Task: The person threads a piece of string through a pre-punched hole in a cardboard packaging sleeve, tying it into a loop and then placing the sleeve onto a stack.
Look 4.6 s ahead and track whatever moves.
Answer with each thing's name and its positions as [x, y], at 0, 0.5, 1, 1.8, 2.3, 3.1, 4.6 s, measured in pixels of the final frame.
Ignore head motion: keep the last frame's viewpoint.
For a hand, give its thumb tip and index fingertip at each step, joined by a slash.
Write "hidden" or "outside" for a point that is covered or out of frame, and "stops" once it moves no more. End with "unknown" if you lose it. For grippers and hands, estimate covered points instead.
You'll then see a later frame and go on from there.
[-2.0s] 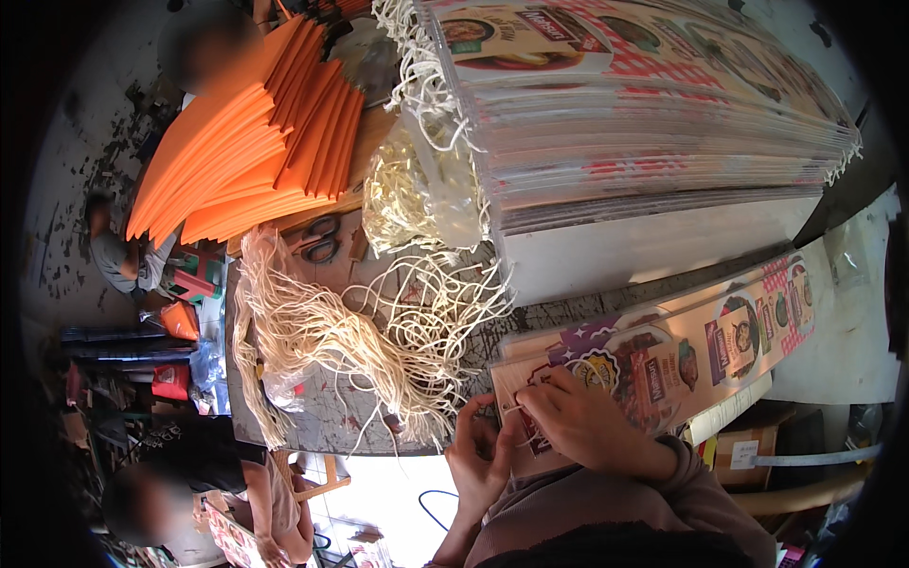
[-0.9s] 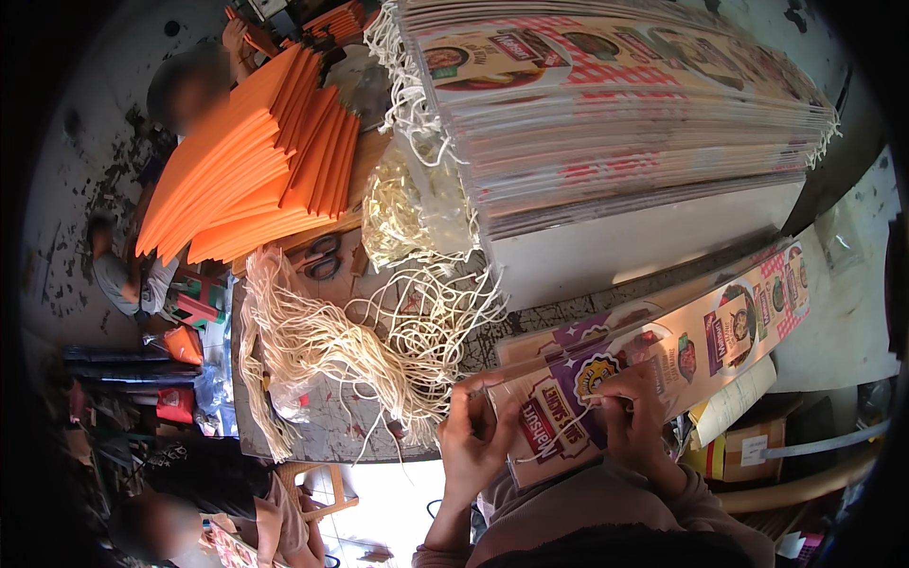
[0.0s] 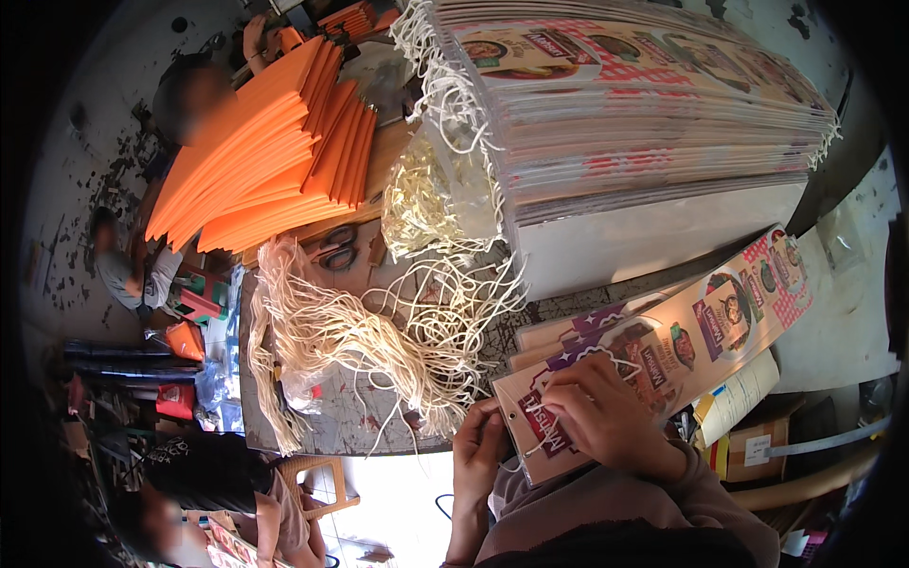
printed cardboard sleeve: [673, 352] [677, 357] [677, 357] [676, 353] [677, 350] [680, 349] [709, 338]
white string: [557, 425] [592, 368] [593, 368] [568, 381] [589, 373] [530, 458] [509, 437]
left hand: [494, 414]/[506, 399] [501, 421]/[510, 411] [506, 428]/[515, 414] [503, 427]/[511, 419] [504, 423]/[514, 410] [510, 427]/[509, 412] [501, 435]/[494, 425]
right hand: [561, 409]/[555, 396] [541, 430]/[528, 412] [538, 433]/[527, 414] [515, 441]/[518, 429] [520, 420]/[525, 411] [517, 431]/[533, 408] [532, 456]/[517, 420]

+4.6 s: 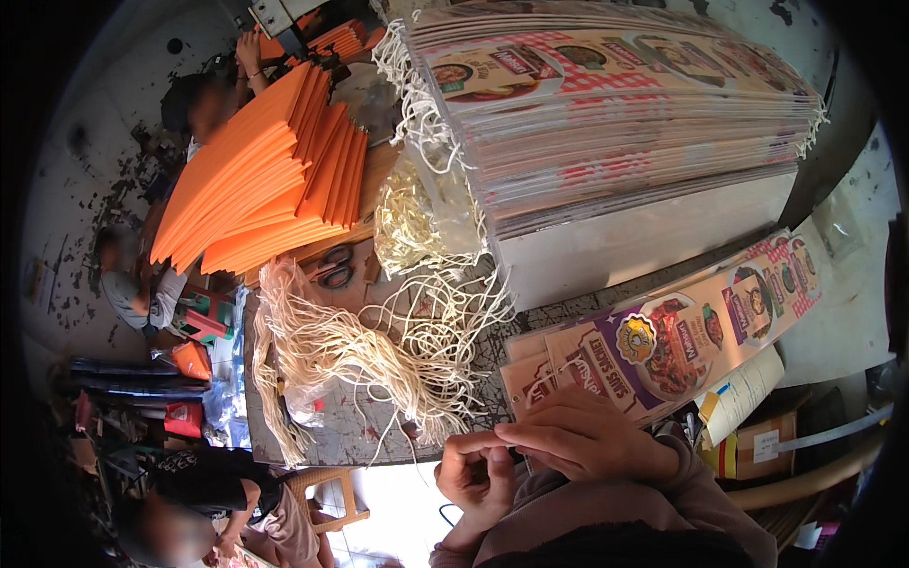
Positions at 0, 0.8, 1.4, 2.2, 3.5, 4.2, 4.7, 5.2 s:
white string: [500, 443] [515, 438] [525, 434] [514, 431] [540, 407] [509, 403] [513, 421] [480, 402]
left hand: [492, 441]/[486, 432] [421, 519]/[459, 418] [403, 505]/[457, 426] [520, 445]/[516, 432] [531, 415]/[521, 399] [489, 407]/[476, 403] [505, 425]/[482, 424] [376, 398]/[360, 400]
right hand: [523, 462]/[505, 427] [522, 452]/[533, 433] [526, 440]/[536, 428] [523, 432]/[523, 424] [539, 424]/[544, 412] [541, 408]/[537, 397] [546, 432]/[539, 405] [712, 350]/[711, 323]

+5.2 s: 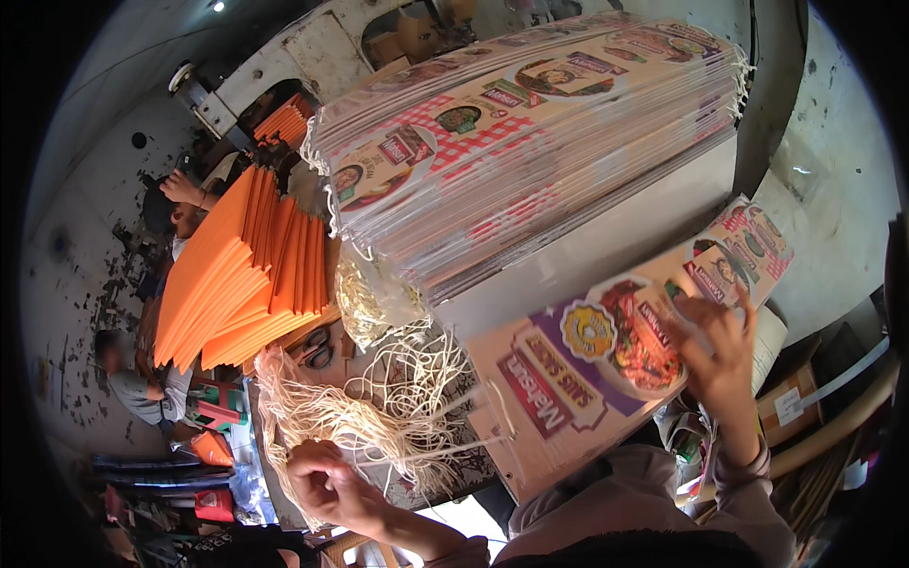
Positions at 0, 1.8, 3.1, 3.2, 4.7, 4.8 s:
printed cardboard sleeve: [642, 334] [599, 261] stops
white string: hidden [492, 474] [516, 465] [516, 465] [542, 445] [567, 419]
left hand: [348, 456]/[341, 459] [568, 498]/[567, 507] [517, 470]/[514, 460] [518, 470]/[514, 460] [436, 475]/[439, 469] [440, 473]/[441, 468]
right hand: [675, 348]/[665, 323] [548, 488]/[538, 476] [533, 467]/[536, 457] [533, 468]/[537, 458] [631, 415]/[638, 416] [668, 341]/[667, 363]

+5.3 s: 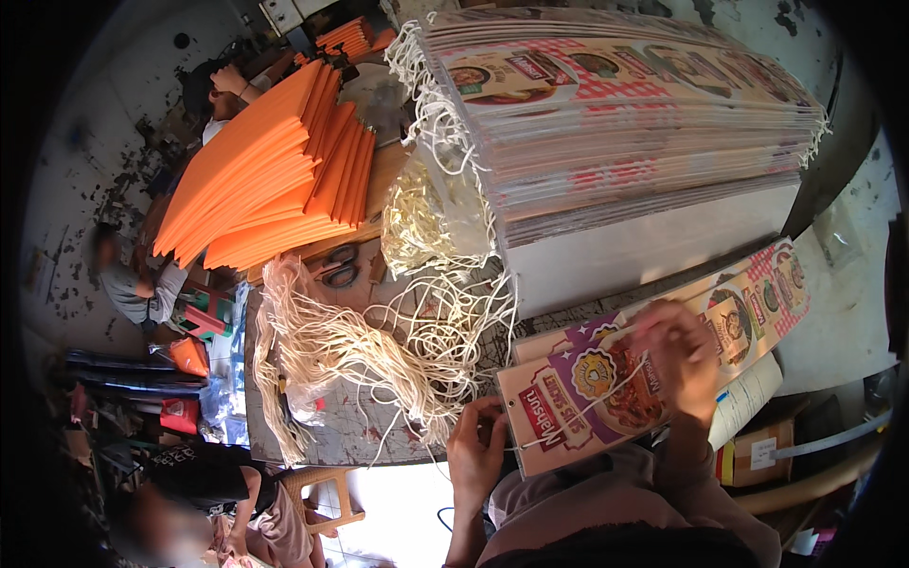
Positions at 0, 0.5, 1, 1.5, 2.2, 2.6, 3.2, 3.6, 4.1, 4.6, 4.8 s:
white string: [591, 405] [532, 447] [531, 446] [530, 445] [465, 440] [523, 443] [507, 472] [520, 465] [521, 478] [502, 438] [500, 436]
left hand: [493, 415]/[491, 404] [498, 416]/[498, 400] [501, 415]/[499, 399] [502, 414]/[500, 399] [383, 442]/[388, 447] [528, 461]/[522, 457] [502, 483]/[542, 459] [496, 486]/[548, 436] [504, 494]/[530, 454] [495, 446]/[499, 437] [489, 438]/[491, 433]
right hand: [657, 343]/[646, 314] [536, 425]/[515, 401] [533, 418]/[518, 400] [520, 413]/[517, 400] [559, 417]/[571, 345] [544, 475]/[531, 456] [517, 480]/[527, 469] [518, 474]/[529, 460] [530, 467]/[528, 459] [510, 463]/[509, 454] [518, 437]/[512, 430]

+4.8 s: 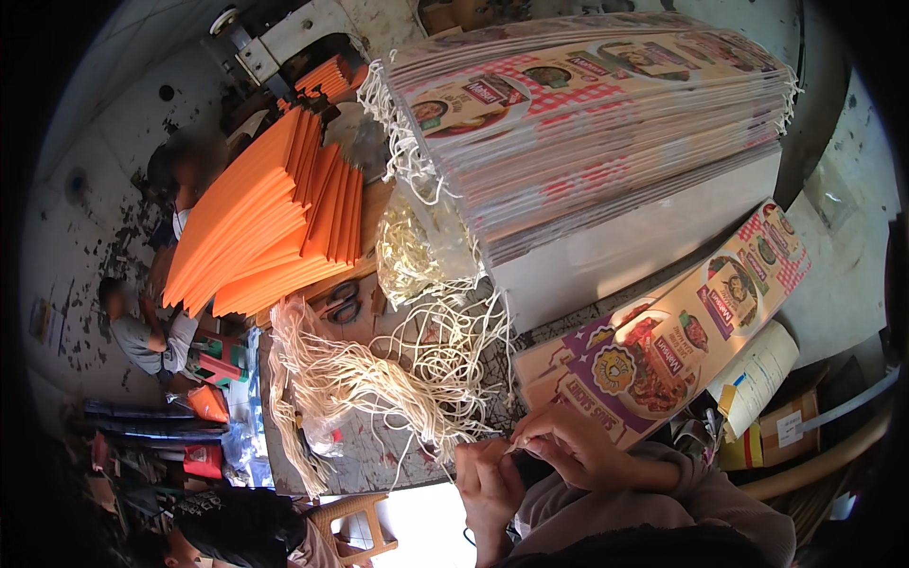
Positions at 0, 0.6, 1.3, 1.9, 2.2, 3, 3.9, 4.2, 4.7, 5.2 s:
printed cardboard sleeve: [685, 344] [685, 344] [685, 344] [685, 344] [685, 344] [689, 351] [686, 253] [664, 253] [642, 259] [642, 259]
white string: [511, 447] [523, 445] [516, 447] [523, 443] [511, 446] [505, 449] [535, 339] hidden hidden hidden
left hand: [502, 450]/[502, 445] [523, 455]/[532, 447] [515, 448]/[480, 436] [524, 454]/[512, 451] [489, 445]/[477, 450] [492, 460]/[471, 461] [481, 397]/[471, 386] [519, 404]/[509, 389] [486, 457]/[479, 449] [485, 437]/[483, 424]
right hand: [529, 446]/[522, 440] [534, 435]/[533, 427] [529, 457]/[527, 442] [531, 454]/[531, 441] [537, 447]/[525, 432] [536, 485]/[523, 446] [647, 268]/[646, 240] [609, 268]/[604, 248] [598, 394]/[602, 364] [592, 416]/[596, 398]

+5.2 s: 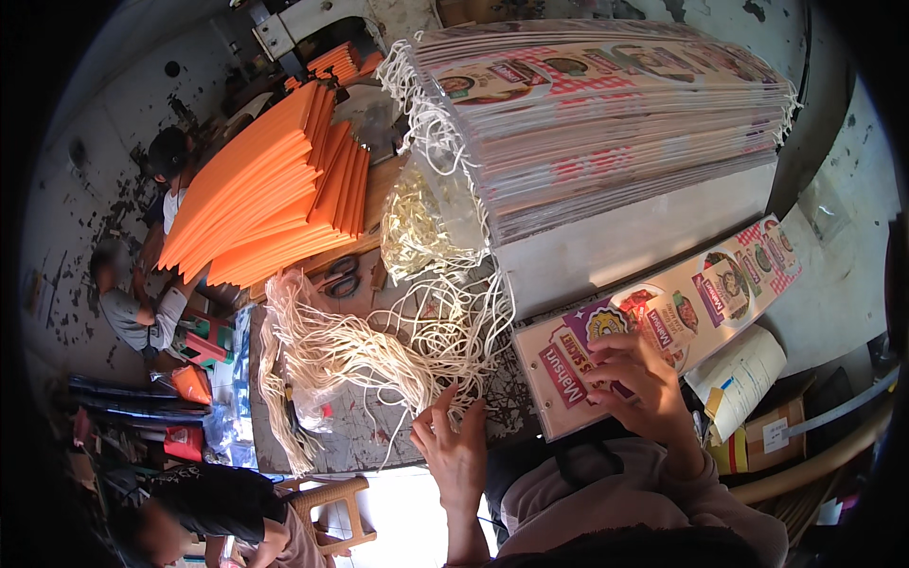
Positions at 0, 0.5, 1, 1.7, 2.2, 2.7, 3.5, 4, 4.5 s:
white string: hidden hidden hidden [506, 402] [583, 410] [646, 382] [682, 391] [650, 396] [602, 365]
left hand: [479, 418]/[477, 404] [477, 425]/[481, 407] [476, 413]/[478, 402] [508, 414]/[508, 406] [579, 423]/[568, 412] [598, 423]/[589, 416] [521, 428]/[514, 422] [533, 423]/[528, 406] [531, 418]/[528, 411]
right hand: [590, 393]/[594, 374] [571, 405]/[571, 391] [570, 399]/[569, 386] [564, 399]/[564, 389] [580, 417]/[592, 404] [684, 328]/[679, 347] [850, 323]/[843, 333] [670, 332]/[664, 316] [622, 356]/[621, 342]

